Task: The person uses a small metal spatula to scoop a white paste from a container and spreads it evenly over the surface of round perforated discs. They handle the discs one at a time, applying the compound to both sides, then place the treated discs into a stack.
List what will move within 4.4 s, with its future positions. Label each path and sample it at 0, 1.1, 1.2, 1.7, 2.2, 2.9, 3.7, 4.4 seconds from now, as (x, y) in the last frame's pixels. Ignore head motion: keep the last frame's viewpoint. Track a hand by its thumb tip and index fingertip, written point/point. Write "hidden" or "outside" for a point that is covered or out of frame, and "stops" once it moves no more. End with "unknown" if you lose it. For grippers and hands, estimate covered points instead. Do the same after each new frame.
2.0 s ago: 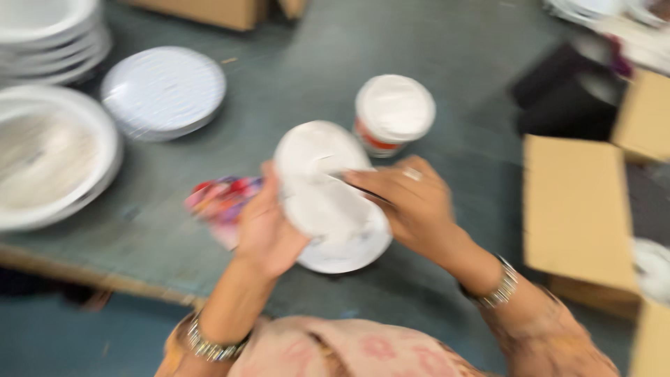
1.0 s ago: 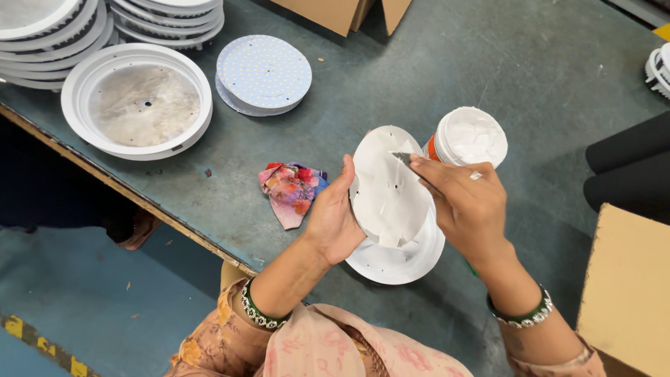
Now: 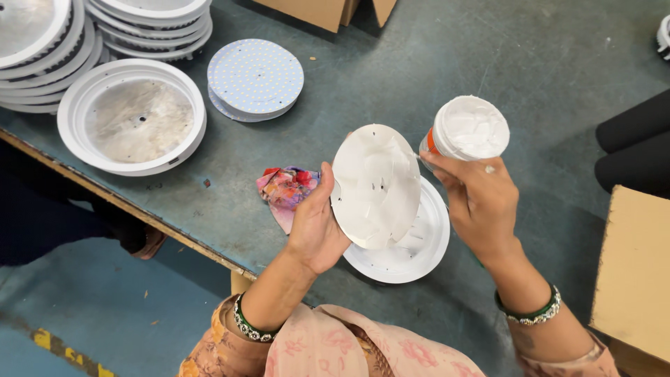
small metal spatula: (424, 159) (404, 154) (391, 159) (416, 189) (442, 202) (529, 212) (496, 224) (488, 236)
round perforated LED disc: (376, 186) (375, 188) (374, 193) (372, 202) (367, 191) (394, 211) (368, 124) (494, 66)
white round lamp housing: (404, 243) (404, 243) (404, 243) (404, 243) (404, 243) (397, 215) (371, 120) (498, 64)
left hand: (326, 163)/(372, 154) (326, 165)/(365, 157) (324, 166)/(366, 162) (320, 167)/(358, 167) (315, 160)/(351, 157) (414, 266)/(428, 239) (327, 113)/(321, 100) (356, 80)/(350, 62)
right hand: (436, 171)/(426, 161) (426, 161)/(413, 157) (417, 163)/(398, 163) (443, 197)/(423, 196) (474, 210)/(457, 206) (543, 218)/(536, 212) (514, 227)/(512, 224) (502, 239)/(504, 238)

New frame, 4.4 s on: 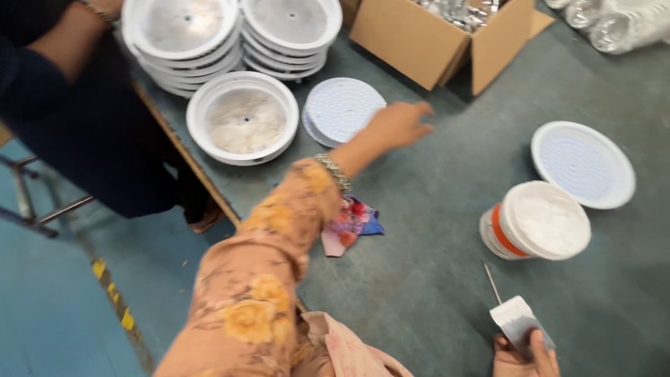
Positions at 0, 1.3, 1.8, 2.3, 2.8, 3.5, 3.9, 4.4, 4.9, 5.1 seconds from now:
small metal spatula: (521, 326) (536, 213) (586, 213) (600, 213) (389, 241) (422, 255) (373, 242) (387, 221) (359, 250) (369, 263)
white round lamp housing: (243, 116) (398, 267) (408, 270) (398, 264) (399, 264) (393, 263) (392, 258) (389, 254) stops
left hand: (428, 130)/(427, 113) (365, 320)/(381, 310) (384, 298)/(398, 270) (366, 232)/(364, 210) (363, 223)/(373, 214) (362, 225)/(371, 214) (361, 218)/(372, 209) (362, 218)/(374, 208) (356, 213)/(369, 205) (358, 214)/(370, 206)
right hand: (537, 336)/(540, 335) (552, 223)/(526, 212) (591, 223)/(585, 206) (614, 214)/(613, 205) (406, 266)/(388, 247) (436, 275)/(426, 255) (383, 260)/(371, 241) (393, 228)/(390, 219) (376, 275)/(354, 257) (397, 279)/(373, 263)

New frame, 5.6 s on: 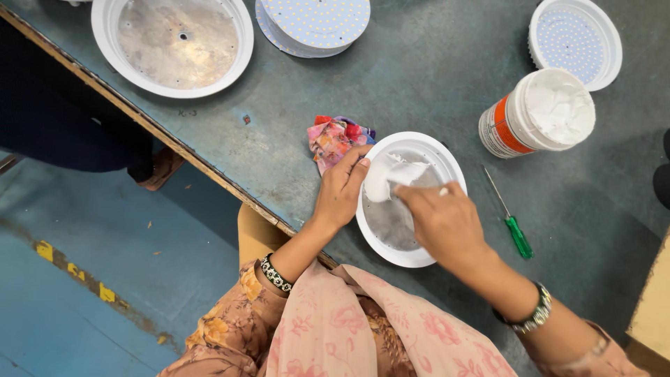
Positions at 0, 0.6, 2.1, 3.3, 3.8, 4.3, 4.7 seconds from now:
small metal spatula: (397, 190) (379, 202) (595, 106) (618, 105) (427, 175) (441, 198) (420, 174)
left hand: (365, 160)/(374, 150) (362, 161)/(371, 151) (371, 175)/(369, 156) (370, 172)/(370, 155) stops
right hand: (415, 205)/(400, 190) (407, 217)/(382, 207) (606, 115)/(598, 101) (630, 106)/(632, 102) (437, 204)/(428, 182) (456, 217)/(441, 199) (441, 188)/(423, 177)

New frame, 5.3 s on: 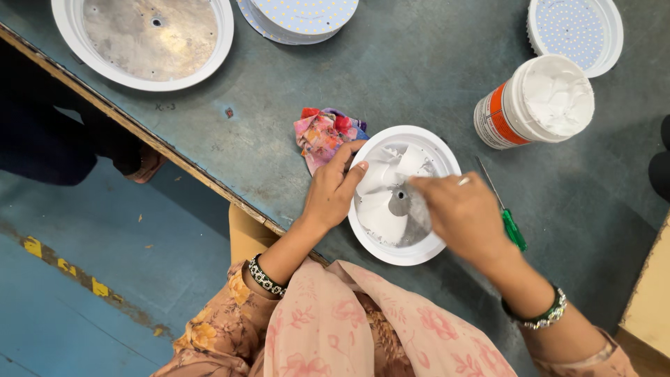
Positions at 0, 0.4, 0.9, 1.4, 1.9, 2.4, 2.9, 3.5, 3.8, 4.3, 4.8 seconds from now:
small metal spatula: (408, 182) (392, 185) (381, 211) (418, 165) (424, 234) (433, 181) (424, 177) (418, 191) (390, 197) (417, 195) (469, 197)
white round lamp housing: (404, 195) (405, 196) (402, 196) (401, 196) (404, 194) (404, 193) (401, 192) (402, 193) (401, 193) (402, 193) (401, 175)
left hand: (362, 164)/(366, 146) (363, 166)/(365, 148) (361, 166)/(364, 146) (362, 165)/(365, 147) (361, 165)/(364, 146) (360, 163)/(363, 145) (360, 162)/(362, 144) (359, 164)/(363, 146) (358, 163)/(360, 146) (359, 162)/(362, 146) (354, 157)/(350, 140)
right hand: (426, 197)/(410, 182) (403, 207)/(391, 188) (408, 226)/(381, 212) (439, 171)/(420, 166) (448, 244)/(427, 236) (447, 190)/(433, 187) (444, 188)/(427, 179) (439, 202)/(422, 189) (411, 215)/(387, 202) (437, 204)/(419, 196) (482, 211)/(475, 197)

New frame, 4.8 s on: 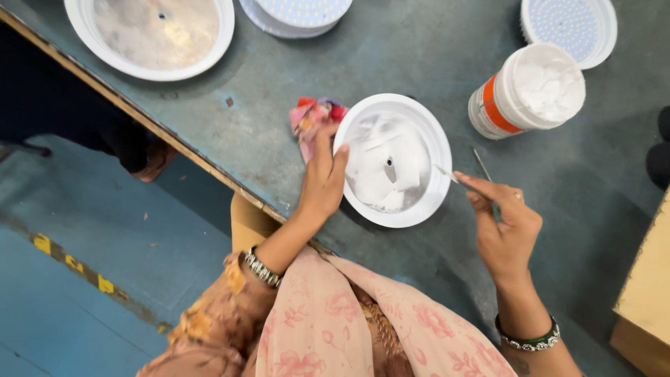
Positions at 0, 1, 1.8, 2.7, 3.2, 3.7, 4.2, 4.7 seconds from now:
small metal spatula: (459, 180) (442, 183) (431, 187) (437, 169) (441, 192) (446, 178) (440, 209) (473, 200)
white round lamp housing: (392, 160) (415, 184) (414, 183) (410, 182) (412, 182) (412, 185) (413, 185) (431, 214)
round perforated LED disc: (299, 6) (299, 6) (299, 6) (299, 6) (299, 6) (299, 6) (299, 6) outside
left hand: (345, 144)/(340, 127) (369, 156)/(362, 143) (368, 156)/(363, 141) (363, 156)/(359, 141) (364, 155)/(360, 140) (366, 156)/(363, 142) (368, 155)/(364, 141) (367, 45)/outside
right hand: (472, 194)/(465, 180) (463, 203)/(440, 187) (452, 209)/(431, 190) (459, 186)/(437, 171) (460, 206)/(446, 191) (462, 193)/(449, 180) (469, 228)/(449, 208) (477, 205)/(477, 191)

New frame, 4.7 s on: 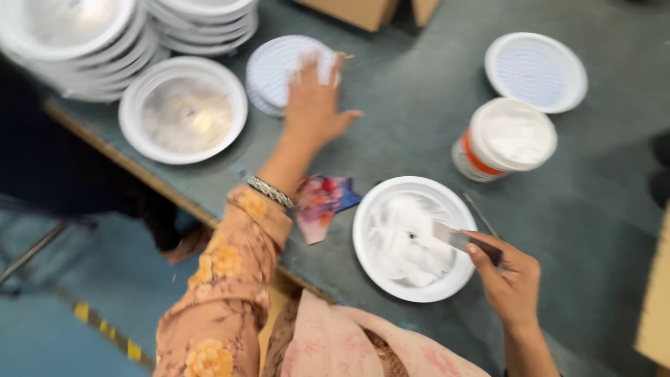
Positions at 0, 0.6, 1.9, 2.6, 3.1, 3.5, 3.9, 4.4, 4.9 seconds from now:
small metal spatula: (465, 241) (540, 140) (579, 108) (472, 164) (458, 161) (431, 173) (389, 186) (399, 228) (419, 266)
round perforated LED disc: (290, 71) (297, 123) (443, 204) (438, 203) (417, 196) (405, 195) (399, 201) (393, 204) (378, 204)
left hand: (359, 114)/(336, 51) (250, 123)/(270, 97) (386, 174)/(433, 172) (390, 178)/(429, 174) (404, 195)/(420, 173) (386, 178)/(421, 175) (361, 168)/(418, 174) (341, 164)/(403, 159) (316, 168)/(375, 156)
right hand: (469, 246)/(468, 233) (549, 139)/(535, 131) (585, 111)/(583, 100) (481, 171)/(473, 157) (458, 159)/(455, 150) (426, 177)/(425, 160) (408, 204)/(391, 187) (429, 245)/(404, 235) (449, 282)/(431, 273)

